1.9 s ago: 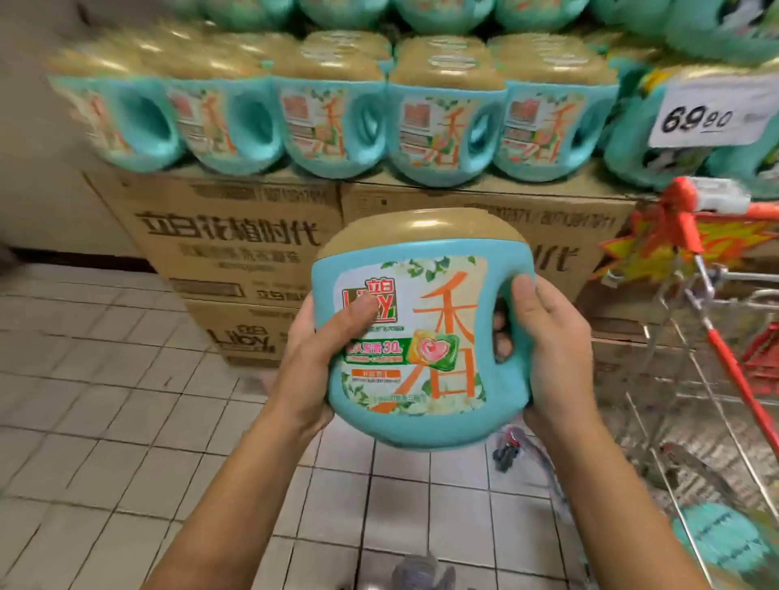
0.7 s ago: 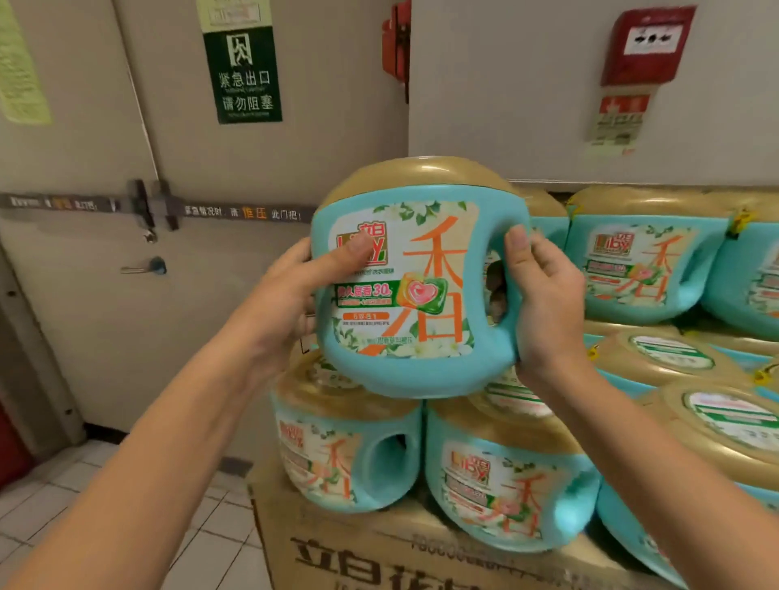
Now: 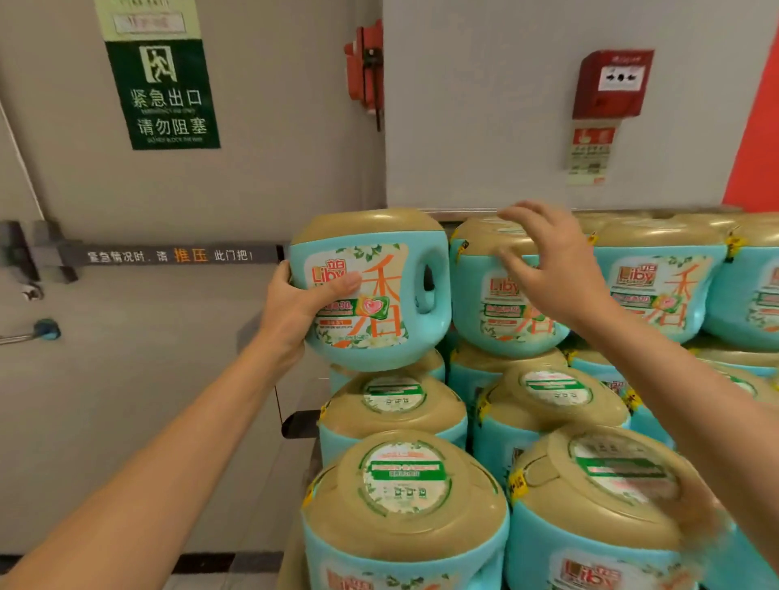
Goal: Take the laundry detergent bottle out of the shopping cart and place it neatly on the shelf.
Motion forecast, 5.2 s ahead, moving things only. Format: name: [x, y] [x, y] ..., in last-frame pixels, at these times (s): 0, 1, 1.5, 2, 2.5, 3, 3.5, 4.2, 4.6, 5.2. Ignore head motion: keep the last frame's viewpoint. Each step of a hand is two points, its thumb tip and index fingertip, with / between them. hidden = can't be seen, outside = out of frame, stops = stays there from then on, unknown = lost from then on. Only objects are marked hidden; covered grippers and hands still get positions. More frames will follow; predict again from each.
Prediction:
teal detergent bottle with gold lid: [370, 290] [381, 298] [382, 297] [384, 272] stops
left hand: [361, 288]/[327, 263] [372, 295]/[349, 265] [373, 294]/[346, 276] [317, 324]/[331, 318] outside outside unknown
right hand: [499, 247]/[500, 214] [502, 271]/[518, 228] [497, 270]/[518, 227] [598, 342]/[593, 325] outside unknown

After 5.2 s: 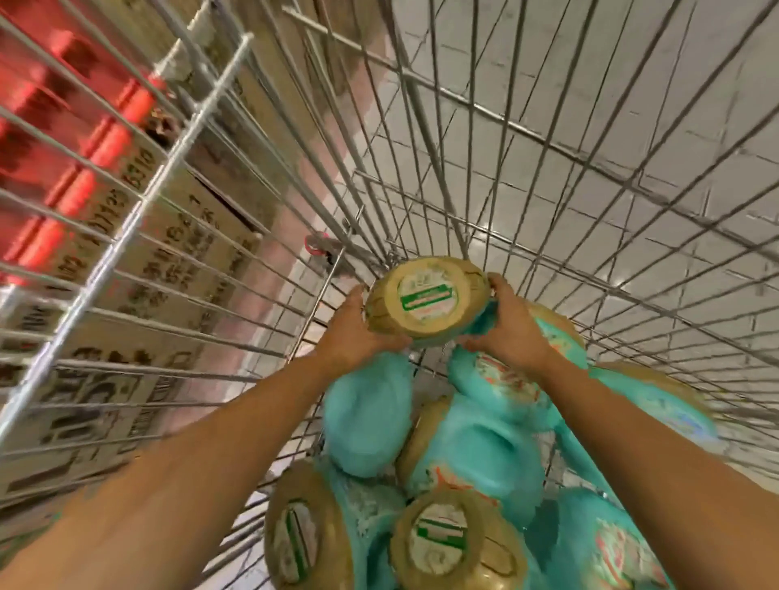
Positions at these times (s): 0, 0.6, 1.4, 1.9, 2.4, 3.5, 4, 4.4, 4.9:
teal detergent bottle with gold lid: [428, 300] [427, 289] outside hidden hidden hidden hidden hidden hidden
left hand: [405, 349]/[372, 290] [415, 336]/[379, 265] unknown
right hand: [454, 345]/[476, 286] [446, 338]/[487, 260] unknown

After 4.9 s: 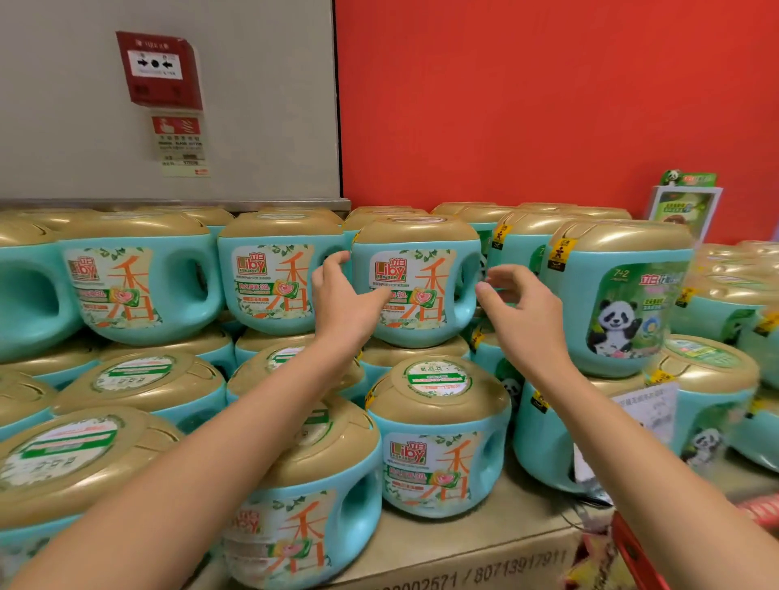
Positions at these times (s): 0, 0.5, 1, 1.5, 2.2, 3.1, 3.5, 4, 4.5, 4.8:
teal detergent bottle with gold lid: hidden hidden outside outside outside outside outside outside outside [773, 569]
left hand: [388, 286]/[347, 253] [552, 532]/[564, 514] outside outside outside outside outside outside outside [715, 581]/[613, 495]
right hand: [481, 282]/[483, 273] outside unknown

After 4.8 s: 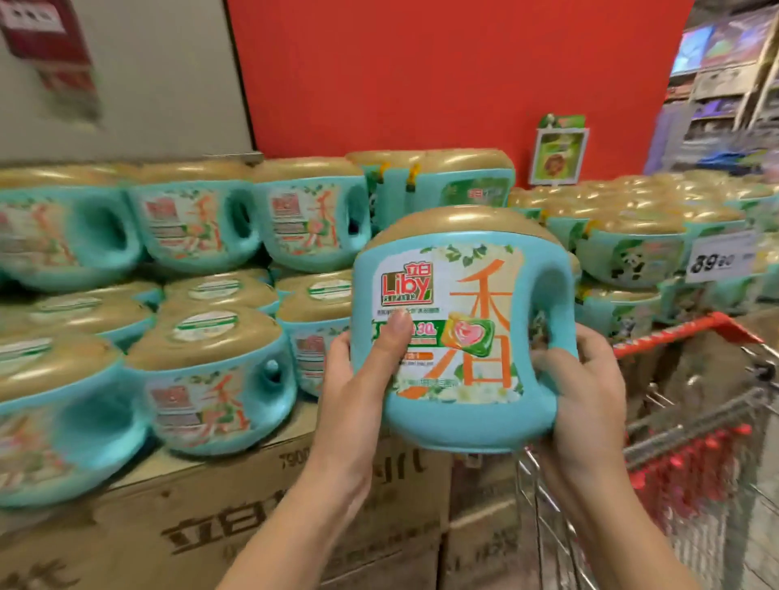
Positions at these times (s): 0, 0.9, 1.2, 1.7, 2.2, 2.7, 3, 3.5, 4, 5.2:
teal detergent bottle with gold lid: [463, 328] [192, 212] [198, 232] [198, 230] [198, 230] [185, 240] stops
left hand: [415, 328]/[402, 318] [166, 240]/[148, 223] [178, 265]/[157, 241] [180, 258]/[155, 230] [188, 262]/[112, 231] [177, 310]/[180, 295] [284, 445]/[288, 431] outside outside outside
right hand: [531, 364]/[534, 335] [201, 236]/[241, 197] [211, 259]/[245, 217] [212, 256]/[268, 203] [222, 253]/[267, 208] [336, 321]/[330, 306] [426, 501]/[413, 495] outside outside outside

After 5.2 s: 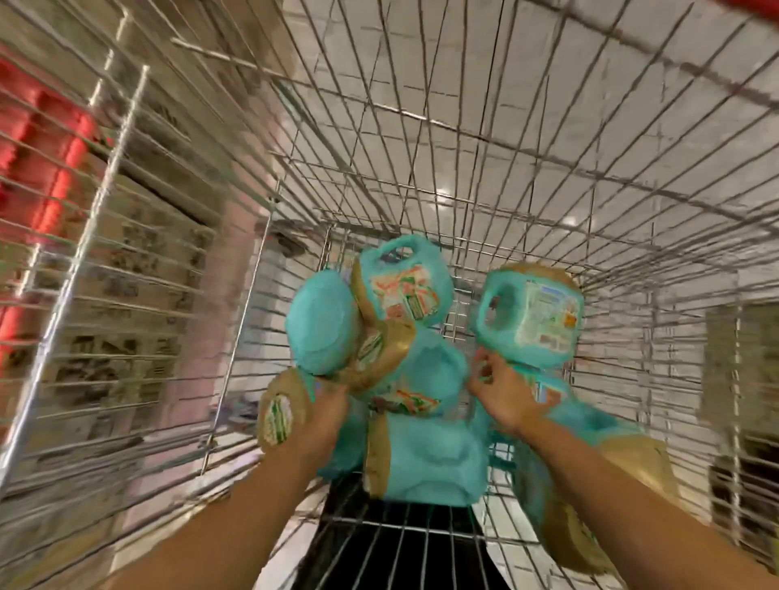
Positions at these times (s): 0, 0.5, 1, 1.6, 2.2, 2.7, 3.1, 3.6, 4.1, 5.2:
teal detergent bottle with gold lid: [408, 367] [408, 367] [436, 338] [354, 327] hidden hidden hidden hidden hidden hidden
left hand: [349, 387]/[353, 392] [363, 364]/[375, 368] [353, 314]/[365, 326] unknown
right hand: [468, 377]/[470, 362] [442, 362]/[452, 350] [493, 338]/[493, 342] [543, 333]/[521, 344] unknown

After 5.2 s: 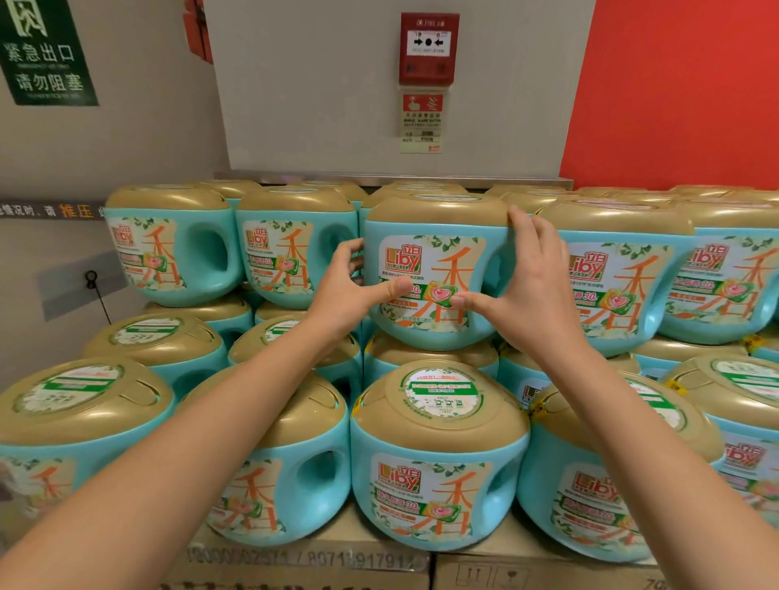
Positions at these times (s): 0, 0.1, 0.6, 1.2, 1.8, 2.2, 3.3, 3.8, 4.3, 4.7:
teal detergent bottle with gold lid: [436, 270] [435, 270] [440, 271] [428, 303] hidden hidden hidden hidden hidden hidden
left hand: [409, 281]/[371, 238] [410, 280]/[370, 238] [421, 281]/[366, 243] [448, 529]/[467, 516] outside unknown
right hand: [450, 294]/[511, 204] [451, 294]/[513, 205] [460, 293]/[520, 205] outside unknown

